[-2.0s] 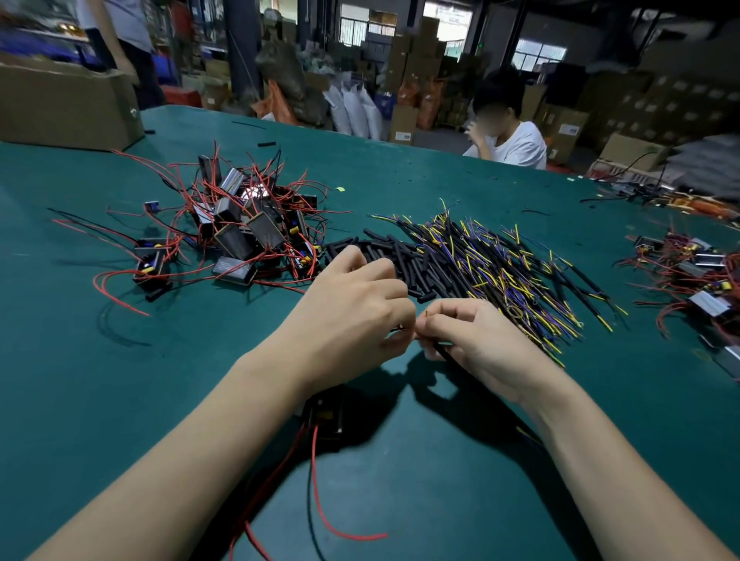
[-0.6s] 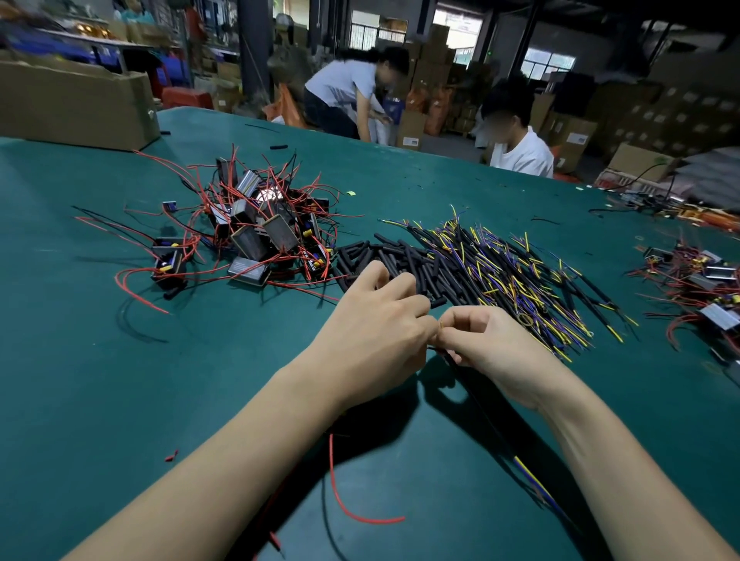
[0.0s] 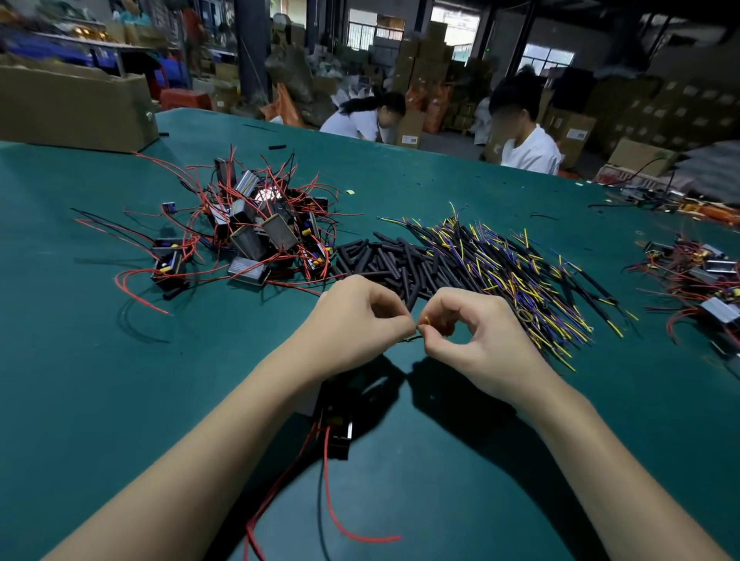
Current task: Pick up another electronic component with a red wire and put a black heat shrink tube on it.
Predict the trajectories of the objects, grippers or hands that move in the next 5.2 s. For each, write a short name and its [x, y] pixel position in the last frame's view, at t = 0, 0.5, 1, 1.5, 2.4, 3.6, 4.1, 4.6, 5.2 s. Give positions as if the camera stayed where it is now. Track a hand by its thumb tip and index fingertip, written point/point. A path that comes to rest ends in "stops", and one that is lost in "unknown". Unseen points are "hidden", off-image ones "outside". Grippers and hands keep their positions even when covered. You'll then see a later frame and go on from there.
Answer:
black electronic component with red wires: [336, 430] [333, 429] [335, 422] [337, 417] [337, 409] [333, 386] [323, 390] [312, 395] [313, 397]
black cable with yellow and blue wires: [507, 415] [454, 334] hidden hidden hidden [440, 317] [436, 314] [438, 325] [433, 323]
left hand: [412, 322]/[413, 334] [408, 323]/[412, 329] [410, 312]/[409, 328] [408, 323]/[410, 326] [402, 323]/[398, 330] [423, 322]/[427, 318] [430, 307]/[419, 319] [424, 324]/[419, 325] [358, 341]/[348, 344]
right hand: [421, 329]/[425, 333] [425, 320]/[424, 324] [417, 319]/[410, 317] [419, 318]/[415, 317] [419, 310]/[421, 319] [444, 317]/[444, 320] [434, 324]/[439, 310] [442, 326]/[438, 325] [440, 326]/[435, 328]

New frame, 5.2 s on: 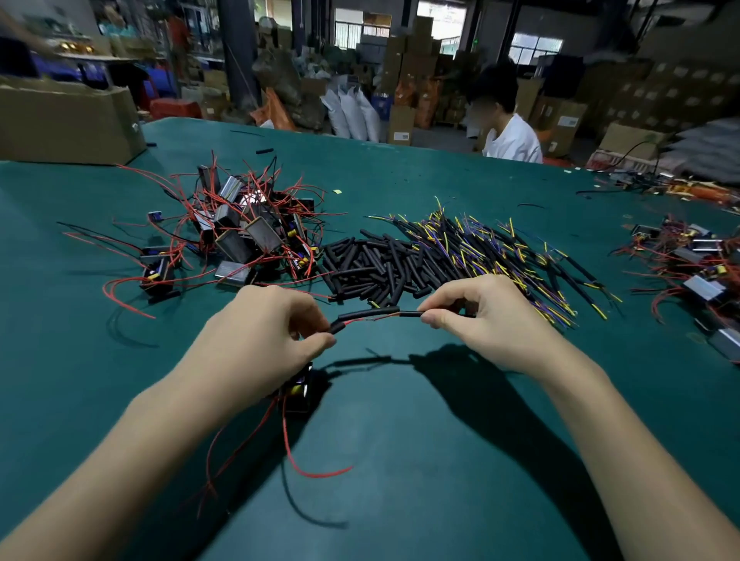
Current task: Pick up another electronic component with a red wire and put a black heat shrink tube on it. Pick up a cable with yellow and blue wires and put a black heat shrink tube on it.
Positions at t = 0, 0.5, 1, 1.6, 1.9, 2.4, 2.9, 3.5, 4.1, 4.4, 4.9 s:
black electronic component with red wires: [298, 391] hidden hidden [258, 359] [279, 380] [197, 349] outside outside outside outside outside
black cable with yellow and blue wires: [413, 313] [411, 316] [410, 315] [405, 328] [425, 316] [359, 281] [62, 270] [73, 270] [99, 266] [43, 282] [56, 279]
black electronic component with red wires: hidden hidden hidden hidden hidden hidden hidden [207, 190] [288, 147] [283, 109] [276, 216]
left hand: [340, 335]/[330, 338] [353, 326]/[355, 326] [363, 323]/[362, 328] [382, 319]/[381, 317] [326, 324]/[284, 275] [229, 355]/[246, 306] outside/[34, 352] [109, 360]/[43, 327] [112, 341]/[56, 318] [59, 363]/outside [202, 207]/[242, 235]
right hand: [421, 317]/[417, 318] [419, 316]/[416, 320] [420, 315]/[419, 325] [411, 327]/[409, 334] [411, 316]/[407, 316] [357, 285]/[356, 280] [73, 240]/[62, 247] [194, 199]/[197, 180] [261, 137]/[273, 148] [257, 101]/[272, 99] [258, 231]/[260, 222]

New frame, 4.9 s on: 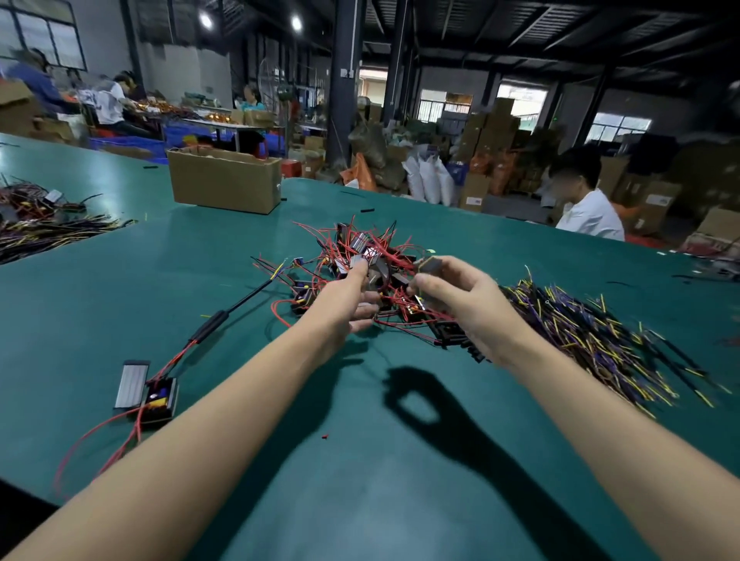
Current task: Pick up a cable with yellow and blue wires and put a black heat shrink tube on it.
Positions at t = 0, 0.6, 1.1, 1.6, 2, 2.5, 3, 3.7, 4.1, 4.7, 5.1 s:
black electronic component with red wires: [428, 273] [488, 334] [459, 338] [436, 338] [427, 373] [406, 397] [415, 395] stops
left hand: [367, 259]/[383, 282] [465, 258]/[465, 258] [497, 251]/[490, 265] [442, 265]/[455, 279] [461, 285]/[477, 309] [436, 316]/[445, 339] [436, 322]/[445, 336] [431, 316]/[441, 316] [429, 318]/[436, 318] [435, 323]/[442, 323] [441, 329]/[446, 327]
right hand: [412, 282]/[416, 275] [487, 314]/[471, 304] [525, 248]/[517, 257] [517, 301]/[510, 315] [496, 301]/[494, 320] [469, 345]/[469, 345] [485, 328]/[481, 324] [480, 325]/[480, 324] [481, 320]/[481, 323] [479, 313]/[476, 316] [495, 331]/[486, 322]

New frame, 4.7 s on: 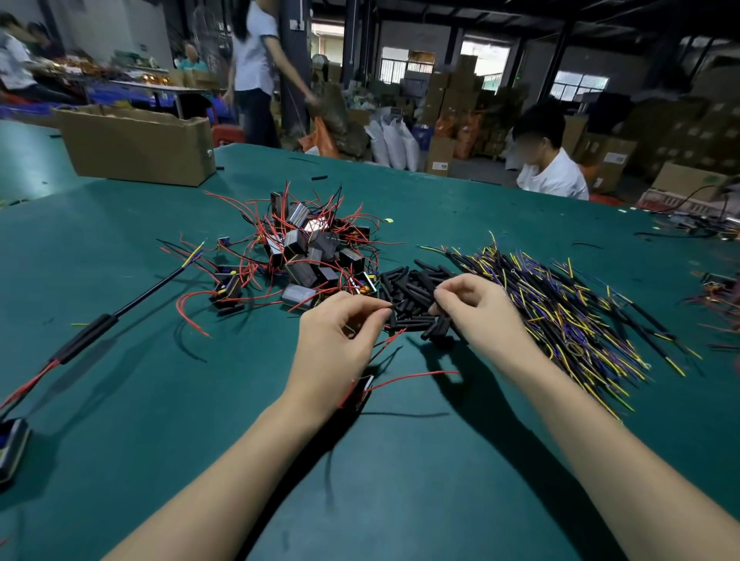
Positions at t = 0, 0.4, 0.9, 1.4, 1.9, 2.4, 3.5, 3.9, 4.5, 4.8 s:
black electronic component with red wires: [360, 391] [360, 395] [360, 396] [366, 395] [373, 397] [381, 390] [371, 387] [363, 393] [364, 390] hidden
black heat shrink tube: [437, 305] [433, 310] [421, 315] [413, 332] [415, 331] [399, 348] [385, 330] [382, 332] [377, 330] [358, 323]
left hand: [383, 310]/[391, 310] [390, 318]/[395, 315] [400, 325]/[397, 306] [415, 360]/[402, 323] [395, 359]/[383, 364] [405, 348]/[397, 351] [398, 352]/[404, 347] [404, 343]/[412, 345] [395, 335]/[399, 346] [375, 317]/[376, 324]
right hand: [437, 292]/[433, 296] [455, 314]/[443, 304] [447, 310]/[434, 309] [429, 316]/[431, 340] [429, 317]/[438, 345] [408, 338]/[407, 340] [457, 322]/[446, 312] [424, 340]/[426, 340] [447, 315]/[450, 314] [442, 321]/[435, 317]

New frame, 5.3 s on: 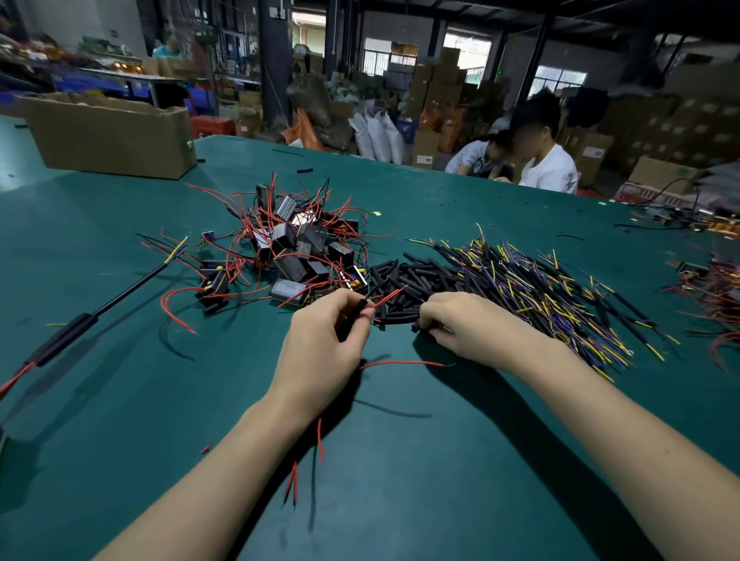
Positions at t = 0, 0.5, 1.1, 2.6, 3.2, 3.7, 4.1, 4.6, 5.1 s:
black heat shrink tube: [351, 315] [353, 304] [360, 306] [366, 316] [356, 323] [364, 325] [365, 327] [357, 322] [359, 320]
black heat shrink tube: hidden hidden hidden [406, 315] [380, 327] [392, 328] [379, 332] [368, 326] [370, 326]
left hand: [369, 309]/[371, 313] [364, 306]/[367, 314] [375, 309]/[372, 319] [388, 327]/[379, 322] [387, 320]/[386, 322] [384, 324]/[390, 332] [397, 327]/[404, 330] [389, 318]/[393, 326] [389, 318]/[393, 324]
right hand: [432, 324]/[421, 324] [446, 312]/[436, 312] [434, 318]/[423, 319] [423, 294]/[426, 301] [385, 325]/[384, 323] [418, 306]/[415, 313] [413, 307]/[411, 318] [503, 292]/[512, 299] [516, 270]/[518, 274]

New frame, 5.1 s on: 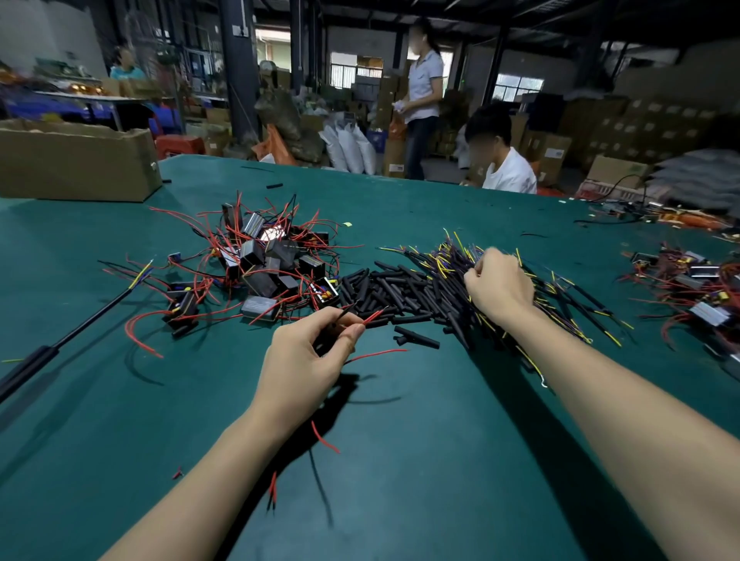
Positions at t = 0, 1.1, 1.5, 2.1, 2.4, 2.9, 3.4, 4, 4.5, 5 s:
black electronic component with red wires: hidden [321, 386] [322, 412] [322, 398] [321, 392] [321, 381] [320, 379] [323, 381] [324, 381] [340, 415]
black heat shrink tube: [327, 331] [303, 326] [319, 339] [322, 338] [316, 333] [296, 325] [293, 324] [298, 326] [300, 325] [340, 352]
black heat shrink tube: [339, 335] [312, 326] [328, 340] [330, 339] [324, 335] [304, 325] [301, 324] [306, 326] [308, 325] [348, 352]
black cable with yellow and blue wires: [476, 268] [389, 346] [419, 350] [425, 355] [426, 359] [419, 341] [420, 340] [424, 330] [445, 314] [445, 318]
left hand: [356, 326]/[360, 331] [351, 311]/[353, 317] [365, 327]/[371, 331] [365, 324]/[372, 327] [362, 319]/[363, 325] [340, 306]/[340, 317] [336, 307]/[336, 316] [343, 307]/[346, 313] [343, 308]/[350, 297] [387, 348]/[388, 348]
right hand: [479, 271]/[481, 274] [385, 339]/[381, 347] [394, 317]/[388, 327] [401, 313]/[391, 319] [402, 324]/[389, 325] [453, 307]/[429, 332] [454, 318]/[435, 332] [442, 340]/[434, 343] [442, 319]/[438, 324] [443, 314]/[443, 310]

